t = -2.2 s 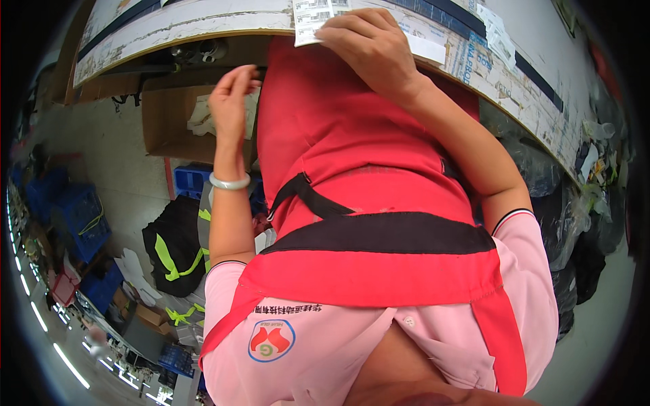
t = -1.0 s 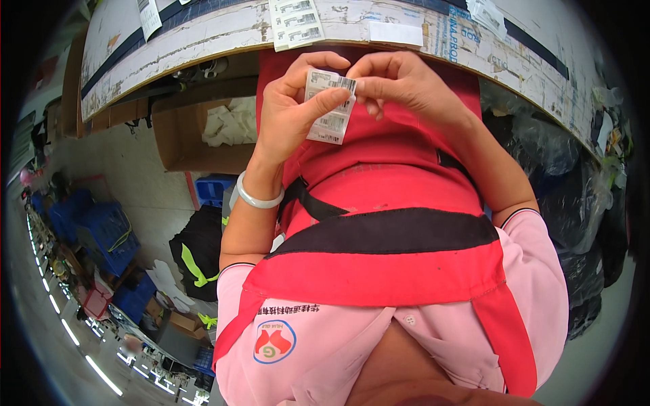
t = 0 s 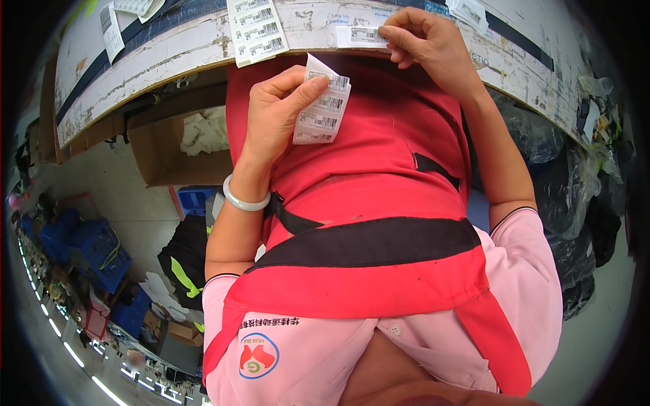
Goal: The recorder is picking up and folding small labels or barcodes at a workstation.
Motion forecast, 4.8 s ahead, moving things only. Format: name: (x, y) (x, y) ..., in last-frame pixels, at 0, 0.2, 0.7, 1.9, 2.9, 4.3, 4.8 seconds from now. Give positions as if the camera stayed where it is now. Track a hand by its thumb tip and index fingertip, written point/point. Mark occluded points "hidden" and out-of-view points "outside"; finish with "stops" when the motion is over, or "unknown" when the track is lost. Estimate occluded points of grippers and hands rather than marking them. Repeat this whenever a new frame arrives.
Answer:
small barcode label: (369, 36) (361, 35) (360, 36) (469, 8) hidden hidden hidden
small barcode label: (330, 82) (329, 81) (330, 83) (326, 86) (325, 86) (359, 35) (358, 36)
left hand: (323, 83)/(330, 82) (322, 81)/(329, 80) (323, 83)/(330, 82) (318, 84)/(326, 86) (316, 73)/(325, 83) (312, 66)/(322, 80) (314, 65)/(323, 80)
right hand: (386, 29)/(383, 33) (379, 25)/(379, 33) (376, 27)/(378, 34) (479, 3)/(476, 9) (344, 92)/(346, 84) (376, 28)/(380, 35) (375, 29)/(379, 36)

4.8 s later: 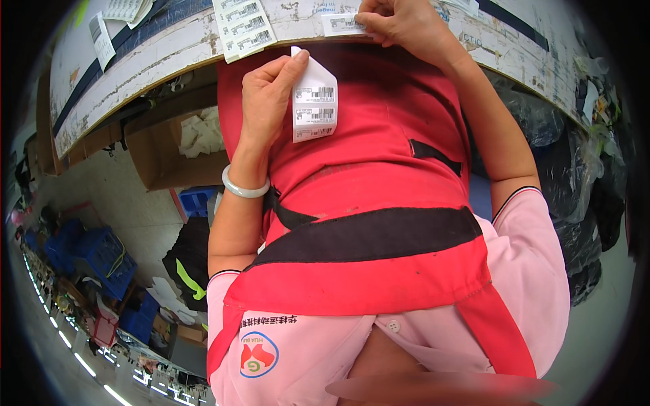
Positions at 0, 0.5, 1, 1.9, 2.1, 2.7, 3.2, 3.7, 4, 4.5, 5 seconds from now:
white barcode label backing strip: (315, 97) (306, 98) (309, 87) (330, 90) (318, 110) (322, 108) (323, 107) (317, 104) (321, 98) (317, 88) (329, 99)
small barcode label: (346, 23) outside hidden hidden hidden hidden hidden hidden hidden hidden hidden
small barcode label: (315, 94) (305, 93) (308, 84) (352, 30) (352, 22) (347, 22) (345, 23) outside outside hidden hidden
small barcode label: (315, 115) (309, 115) (312, 102) (332, 77) (318, 112) (321, 109) (322, 107) (319, 117) (326, 117) (313, 74) (353, 25)
small barcode label: hidden hidden hidden (342, 96) (330, 126) (332, 124) (332, 122) (332, 130) (332, 122) (333, 108) (333, 95)
small barcode label: hidden hidden hidden (350, 115) (340, 136) (341, 135) (340, 134) (340, 139) (336, 127) (328, 108) (345, 116)
left hand: (303, 55)/(314, 70) (287, 56)/(297, 69) (284, 44)/(295, 34) (283, 62)/(314, 93) (277, 55)/(314, 83) (283, 53)/(317, 76) (286, 53)/(317, 76) (276, 61)/(311, 60) (309, 84)/(313, 62) (315, 89)/(321, 76) (284, 62)/(320, 85)
right hand: (363, 15)/(368, 23) (467, 4)/(475, 8) (327, 102)/(331, 106) (364, 26)/(361, 26) (369, 12)/(369, 19) (363, 14)/(365, 19) (359, 14)/(361, 21) outside (458, 1)/outside (338, 79)/(335, 83) (372, 21)/(371, 23)

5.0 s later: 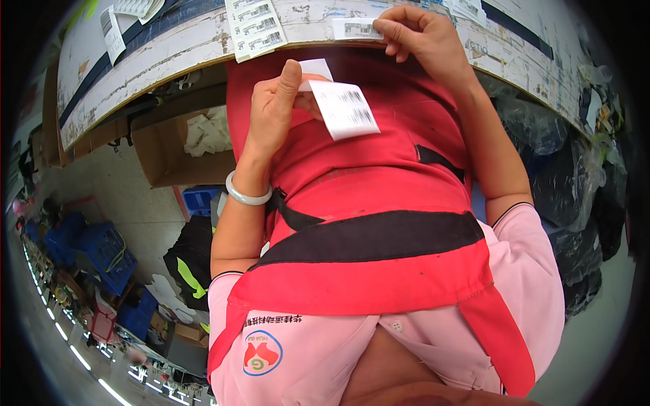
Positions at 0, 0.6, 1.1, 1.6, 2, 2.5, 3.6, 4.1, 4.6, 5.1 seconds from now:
white barcode label backing strip: (337, 101) (333, 108) (329, 114) (331, 111) (333, 97) (319, 82) (323, 101) (325, 101) (326, 101) (320, 92)
small barcode label: (362, 29) (355, 27) (354, 27) (357, 26) (458, 5) hidden hidden hidden hidden hidden
small barcode label: (341, 97) (338, 115) (335, 129) (336, 128) (349, 122) (337, 95) (356, 27) (354, 27) (353, 27) (459, 9)
small barcode label: (352, 119) (345, 137) (339, 151) (342, 149) (357, 133) hidden (345, 133) (347, 132) (348, 132) (346, 127)
right hand: (381, 26)/(379, 28) (372, 18)/(373, 24) (370, 18)/(373, 26) (373, 16)/(375, 24) (476, 5)/(478, 9) (359, 108)/(357, 103) (375, 19)/(375, 25) (372, 19)/(372, 25) (369, 21)/(372, 27) (479, 12)/(482, 12)

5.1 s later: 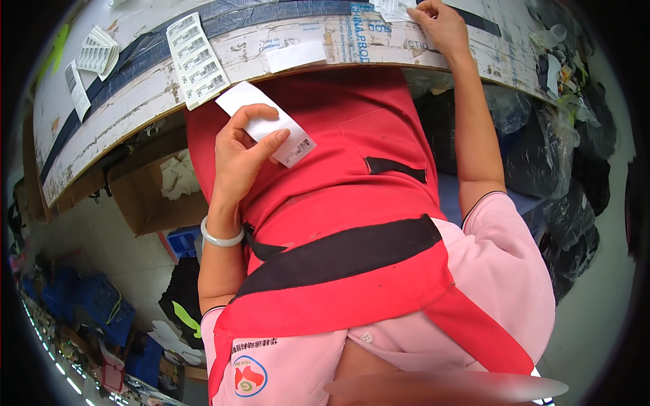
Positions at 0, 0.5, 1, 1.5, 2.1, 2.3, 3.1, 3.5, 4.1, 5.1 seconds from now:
white barcode label backing strip: (268, 124) (262, 113) (261, 108) (272, 121) (273, 121) (273, 121) (275, 133) (224, 169) hidden hidden
white barcode label backing strip: (197, 61) (197, 61) (197, 61) (197, 61) (197, 61) (197, 61) (197, 61) (197, 61) (190, 71) (220, 137)
small barcode label: (298, 152) (291, 128) (288, 117) (294, 53) (292, 53) (293, 53) (332, 24) (395, 7) hidden hidden
left hand: (284, 130)/(281, 119) (275, 119)/(287, 112) (279, 128)/(293, 132) (272, 117)/(293, 127) (276, 119)/(293, 128) (277, 118)/(295, 127) (284, 136)/(294, 138) (216, 169)/(223, 156) (188, 178)/(179, 179) (222, 121)/(233, 112)
right hand: (415, 7)/(419, 7) (310, 140)/(314, 138) (304, 103)/(301, 102) (310, 40)/(311, 47) (309, 41)/(310, 47) (307, 42)/(311, 48) (358, 10)/(356, 22) (407, 9)/outside (215, 91)/(194, 74) (256, 153)/(257, 150)

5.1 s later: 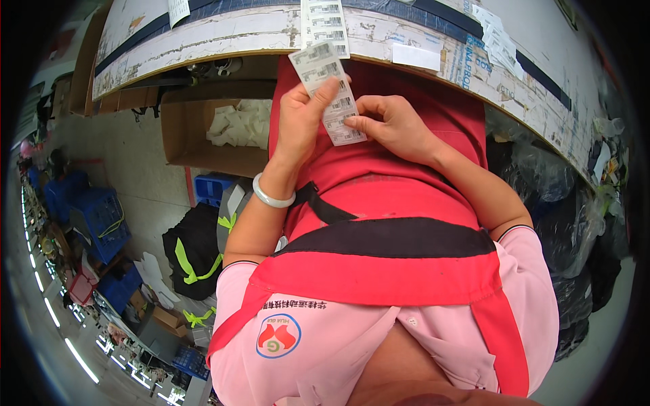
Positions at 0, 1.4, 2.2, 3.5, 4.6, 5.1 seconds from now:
white barcode label backing strip: (329, 93) (373, 125) (376, 109) stops
small barcode label: (313, 55) (372, 108) (436, 63) (431, 39) (410, 55) (411, 55)
left hand: (333, 82)/(343, 79) (381, 112)/(381, 102) (373, 102)/(378, 101) (372, 104)/(376, 102) (373, 96)/(376, 98) (375, 96)/(379, 98)
right hand: (350, 124)/(348, 123) (386, 115)/(378, 122) (414, 72)/(419, 19) (445, 50)/(443, 43) (426, 52)/(427, 59) (428, 53)/(427, 59)

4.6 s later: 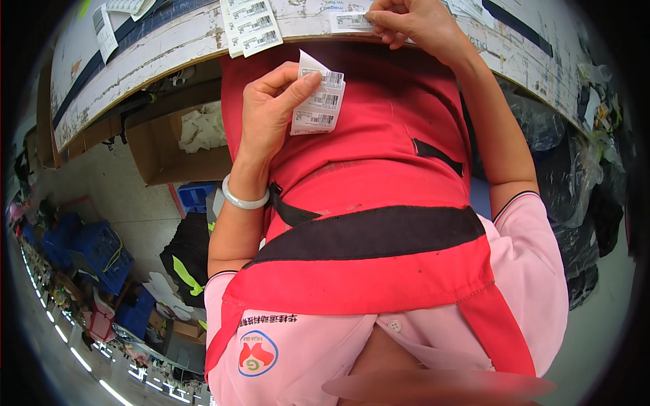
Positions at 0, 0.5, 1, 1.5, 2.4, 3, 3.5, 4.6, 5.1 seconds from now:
white barcode label backing strip: (318, 96) (322, 96) (315, 98) (322, 91) (333, 95) (337, 99) (339, 98) (322, 86) (319, 85)
small barcode label: (353, 20) (354, 20) outside hidden hidden hidden hidden hidden hidden
small barcode label: (324, 77) (328, 75) (320, 77) (326, 68) (357, 19) (354, 20) (352, 21) hidden hidden
small barcode label: (320, 99) (323, 97) (316, 97) (323, 88) (337, 94) (341, 98) (342, 96) (325, 91) (325, 91)
left hand: (315, 78)/(321, 79) (319, 77)/(324, 77) (312, 79)/(318, 78) (321, 73)/(322, 71) (305, 56)/(321, 71) (311, 60)/(325, 77) (313, 59)/(326, 74) (293, 57)/(291, 25) (322, 81)/(313, 36)
right hand: (372, 13)/(375, 20) (374, 14)/(375, 21) (466, 9)/(476, 11) (351, 66)/(346, 63) (380, 11)/(380, 17) (373, 12)/(374, 17) (368, 14)/(372, 18) (344, 101)/(345, 105) (342, 103)/(347, 106)

